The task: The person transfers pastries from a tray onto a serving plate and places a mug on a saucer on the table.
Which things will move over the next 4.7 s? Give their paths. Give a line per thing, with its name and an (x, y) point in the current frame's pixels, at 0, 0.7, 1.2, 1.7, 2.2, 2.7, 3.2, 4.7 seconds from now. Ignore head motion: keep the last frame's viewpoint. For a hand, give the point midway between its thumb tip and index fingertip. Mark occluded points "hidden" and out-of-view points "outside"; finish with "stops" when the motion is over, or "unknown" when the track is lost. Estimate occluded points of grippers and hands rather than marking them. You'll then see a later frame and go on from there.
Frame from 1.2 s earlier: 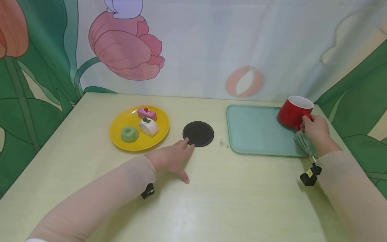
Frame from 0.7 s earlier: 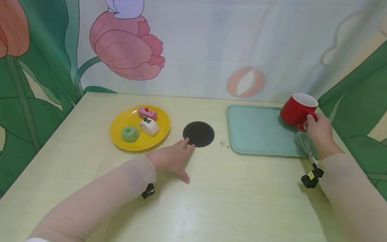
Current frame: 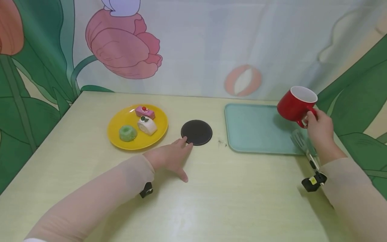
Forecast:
red mug with white interior: (297, 104) (285, 108) (276, 111) (271, 114) (267, 117) (262, 118) (258, 119) (242, 122)
right hand: (299, 111) (291, 115) (282, 118) (278, 120) (274, 122) (270, 123) (267, 123) (251, 126)

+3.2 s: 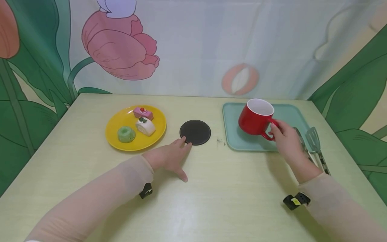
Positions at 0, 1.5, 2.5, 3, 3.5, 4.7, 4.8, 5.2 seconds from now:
red mug with white interior: (256, 118) (240, 121) (227, 123) (222, 123) (218, 123) (205, 124) stops
right hand: (265, 121) (249, 124) (238, 127) (233, 127) (229, 126) (216, 126) stops

